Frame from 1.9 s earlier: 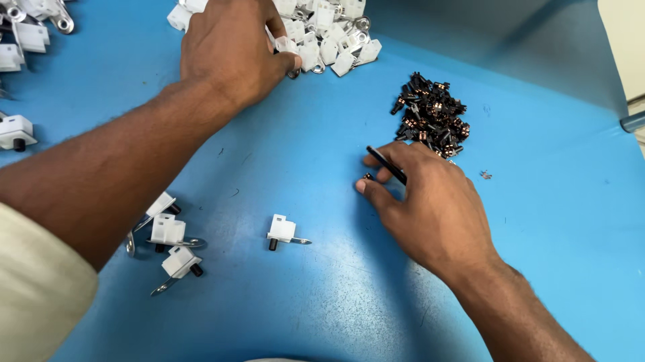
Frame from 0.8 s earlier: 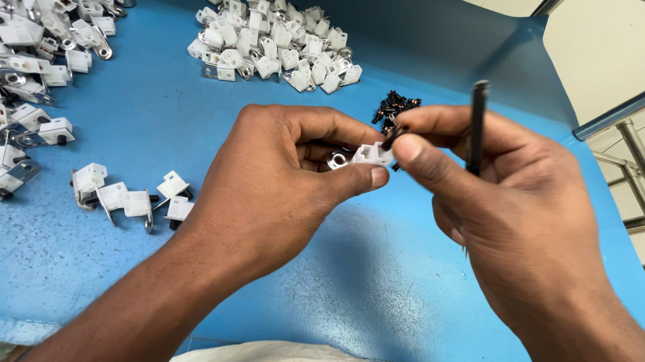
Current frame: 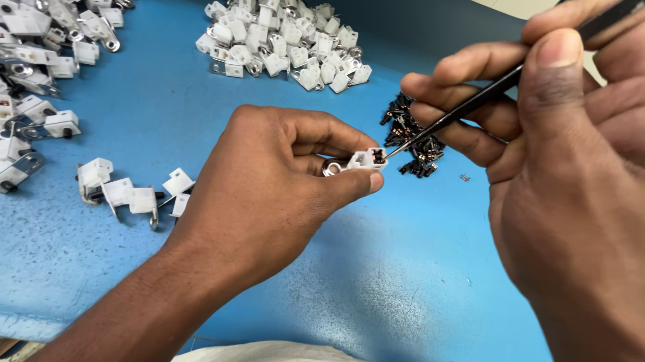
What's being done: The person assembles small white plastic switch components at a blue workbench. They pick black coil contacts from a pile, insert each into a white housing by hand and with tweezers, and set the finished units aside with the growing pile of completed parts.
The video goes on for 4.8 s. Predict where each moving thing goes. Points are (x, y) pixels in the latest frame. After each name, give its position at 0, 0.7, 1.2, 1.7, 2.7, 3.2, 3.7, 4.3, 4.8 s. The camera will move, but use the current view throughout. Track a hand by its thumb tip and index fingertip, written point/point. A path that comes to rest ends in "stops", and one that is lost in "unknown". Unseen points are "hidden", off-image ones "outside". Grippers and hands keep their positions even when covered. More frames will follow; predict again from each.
black tweezers: (499, 86) (487, 112) (445, 164) (420, 169) (477, 186) (483, 207) (525, 191) outside (567, 183)
white switch housing with metal tab: (363, 161) (358, 181) (229, 155) (214, 167) stops
white switch housing with metal tab: hidden hidden hidden (308, 72) (374, 184) (384, 194) (410, 200) (482, 238) (396, 207)
black coil contact: (378, 156) hidden hidden (217, 183) (217, 183) (217, 183) (217, 183) (217, 183) hidden
black coil contact: hidden hidden (407, 168) (410, 168) (416, 170) (412, 168) (428, 194) hidden hidden
left hand: (374, 183)/(368, 162) (368, 198)/(362, 176) (238, 167)/(229, 154) (304, 86)/(299, 64) (389, 198)/(379, 188) (434, 202)/(411, 182) (435, 229)/(411, 198) (509, 262)/(479, 241) (414, 225)/(394, 205)
right hand: (576, 33)/(524, 37) (492, 102)/(482, 109) (424, 174)/(426, 173) (391, 180)/(399, 176) (417, 174)/(416, 178) (422, 182)/(423, 178) (552, 165)/(511, 174) outside/(618, 147) (636, 143)/(596, 133)

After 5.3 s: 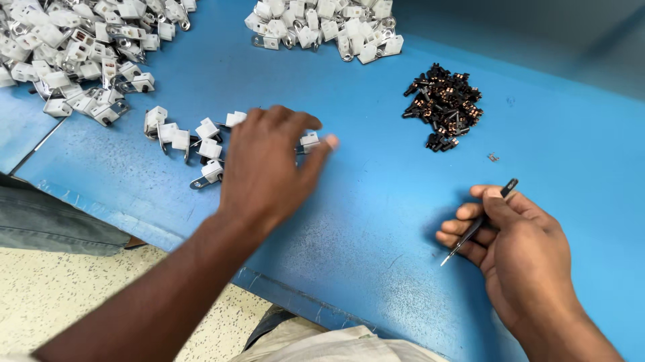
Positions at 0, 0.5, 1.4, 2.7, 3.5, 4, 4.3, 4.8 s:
black tweezers: (479, 222) (467, 225) (476, 232) (482, 189) (449, 234) stops
white switch housing with metal tab: hidden hidden hidden hidden (258, 143) (259, 175) (282, 151) (275, 145)
bunch of white switch housings: hidden (272, 28) (280, 20) (294, 71) stops
black coil contact: hidden hidden hidden hidden hidden hidden (400, 139) (277, 140)
left hand: (333, 149)/(314, 134) (251, 111)/(238, 105) outside (323, 155)/(319, 143) (273, 159)/(278, 143) (269, 193)/(267, 177) (306, 179)/(313, 168) (314, 167)/(323, 163)
right hand: (497, 194)/(473, 198) (475, 192)/(453, 198) (480, 192)/(461, 202) (469, 178)/(450, 192) (443, 165)/(459, 159) (448, 169)/(466, 167) (425, 147)/(427, 144) (320, 172)/(338, 142)

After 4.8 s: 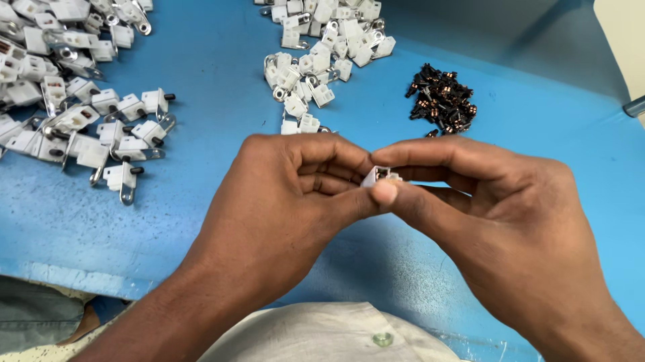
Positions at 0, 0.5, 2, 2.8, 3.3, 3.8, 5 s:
black tweezers: (465, 225) (462, 223) (504, 115) (458, 159) (492, 192) (495, 176) (486, 101)
white switch housing with metal tab: (381, 178) (378, 160) (270, 200) (212, 191) stops
white switch housing with metal tab: (348, 185) (348, 185) (348, 185) (354, 194) (368, 183) (361, 176) (365, 178)
black coil contact: (382, 172) (372, 155) hidden (198, 200) stops
black coil contact: hidden hidden hidden (423, 165) (405, 172) (389, 166) hidden
left hand: (393, 191)/(383, 184) (385, 184)/(376, 172) (284, 211)/(274, 216) (341, 195)/(356, 195) (392, 194)/(393, 198) (387, 198)/(388, 192) (395, 200)/(388, 182)
right hand: (401, 196)/(400, 160) (493, 240)/(496, 233) (457, 127)/(469, 119) (419, 174)/(430, 164) (426, 178)/(419, 172) (415, 191)/(417, 172) (449, 103)/(468, 85)

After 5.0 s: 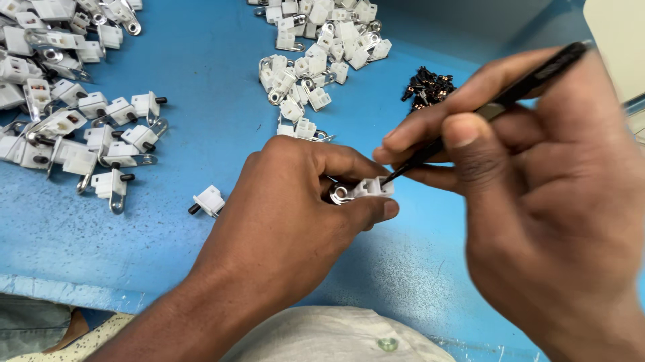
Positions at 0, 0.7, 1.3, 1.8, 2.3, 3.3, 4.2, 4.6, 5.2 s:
black tweezers: (489, 111) (441, 124) (447, 172) (480, 149) (426, 177) (475, 114) (458, 120) (446, 109) (437, 138)
white switch housing with metal tab: (369, 189) (191, 143) stops
white switch housing with metal tab: (279, 163) (279, 163) (277, 168) (354, 165) (341, 159) (362, 177) (210, 158) stops
white switch housing with metal tab: (305, 168) (305, 168) (305, 168) (305, 168) (305, 168) (305, 168) (305, 168) (314, 183) (331, 178)
black coil contact: hidden (429, 139) (396, 172) (388, 148) (352, 155) hidden hidden hidden hidden
left hand: (395, 207)/(388, 188) (222, 159)/(198, 136) (286, 185)/(289, 165) (384, 193)/(346, 180) (388, 175)/(365, 151) (387, 202)/(364, 188) (329, 184)/(304, 157) (305, 193)/(302, 177) (329, 192)/(323, 179)
right hand: (453, 113)/(471, 95) (433, 149)/(433, 138) (401, 187)/(408, 183) (408, 165)/(409, 147) (420, 185)/(413, 191) (439, 94)/(453, 95) (435, 137)/(439, 135) (434, 137)/(437, 115) (393, 166)/(405, 161)

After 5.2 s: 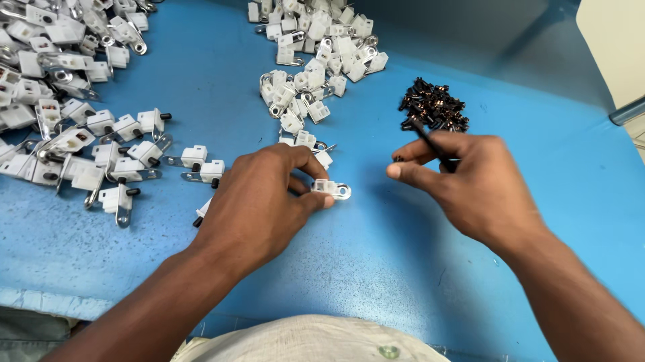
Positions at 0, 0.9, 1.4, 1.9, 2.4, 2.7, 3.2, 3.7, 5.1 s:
black tweezers: (433, 147) (445, 182) (485, 100) (500, 156) (462, 143) (465, 199) (453, 184) (491, 188) (483, 122)
white switch housing with metal tab: (329, 188) (359, 181) (378, 182) (310, 179) (213, 170) hidden hidden hidden hidden
white switch housing with metal tab: (322, 159) (322, 159) (322, 159) (322, 159) (322, 159) (322, 159) (337, 170) (376, 177) (380, 197)
black coil contact: (398, 160) (353, 175) (378, 176) hidden hidden hidden hidden hidden hidden
black coil contact: hidden hidden hidden hidden (441, 147) (426, 189) (424, 188) (387, 167) (382, 190)
left hand: (328, 201)/(322, 189) (374, 194)/(364, 181) (384, 203)/(373, 191) (321, 190)/(310, 175) (233, 165)/(224, 141) (324, 182)/(320, 148) (346, 182)/(340, 175) (397, 192)/(386, 194) (393, 218)/(382, 214)
right hand: (391, 175)/(403, 170) (417, 154)/(409, 171) (478, 86)/(467, 80) (502, 106)/(503, 104) (444, 159)/(458, 148) (436, 204)/(441, 185) (423, 194)/(429, 188) (405, 186)/(407, 157) (518, 64)/(478, 77)

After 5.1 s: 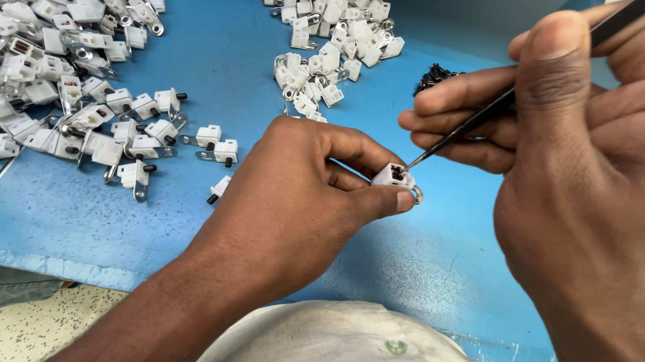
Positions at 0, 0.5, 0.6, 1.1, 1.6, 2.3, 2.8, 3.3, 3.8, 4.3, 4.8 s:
black tweezers: (509, 98) (517, 96) (530, 95) (501, 82) (454, 111) (462, 145) (431, 175) (468, 147) (449, 174) (487, 77) (473, 85)
white switch housing with metal tab: (395, 179) (396, 174) (394, 178) (289, 171) (274, 176) (254, 184) hidden hidden hidden hidden hidden
white switch housing with metal tab: (297, 124) (297, 124) (297, 124) (297, 124) (297, 124) (291, 126) (348, 184) (359, 166) (356, 161) (364, 164) (364, 171)
black coil contact: hidden hidden hidden hidden hidden hidden (398, 183) (386, 145) (372, 160) (381, 163) hidden
left hand: (408, 201)/(395, 197) (410, 197)/(400, 184) (411, 200)/(397, 182) (304, 183)/(292, 183) (276, 147)/(267, 123) (299, 149)/(284, 122) (377, 210)/(357, 197) (385, 192)/(372, 181) (375, 188)/(361, 180) (394, 190)/(370, 184) (384, 199)/(366, 182)
right hand: (553, 30)/(505, 52) (536, 42)/(506, 71) (524, 67)/(496, 85) (468, 83)/(464, 85) (434, 129)/(443, 122) (418, 162)/(429, 168) (395, 192)/(405, 179) (399, 161)/(403, 145) (407, 175)/(405, 154) (524, 32)/(511, 29) (465, 71)/(471, 68)

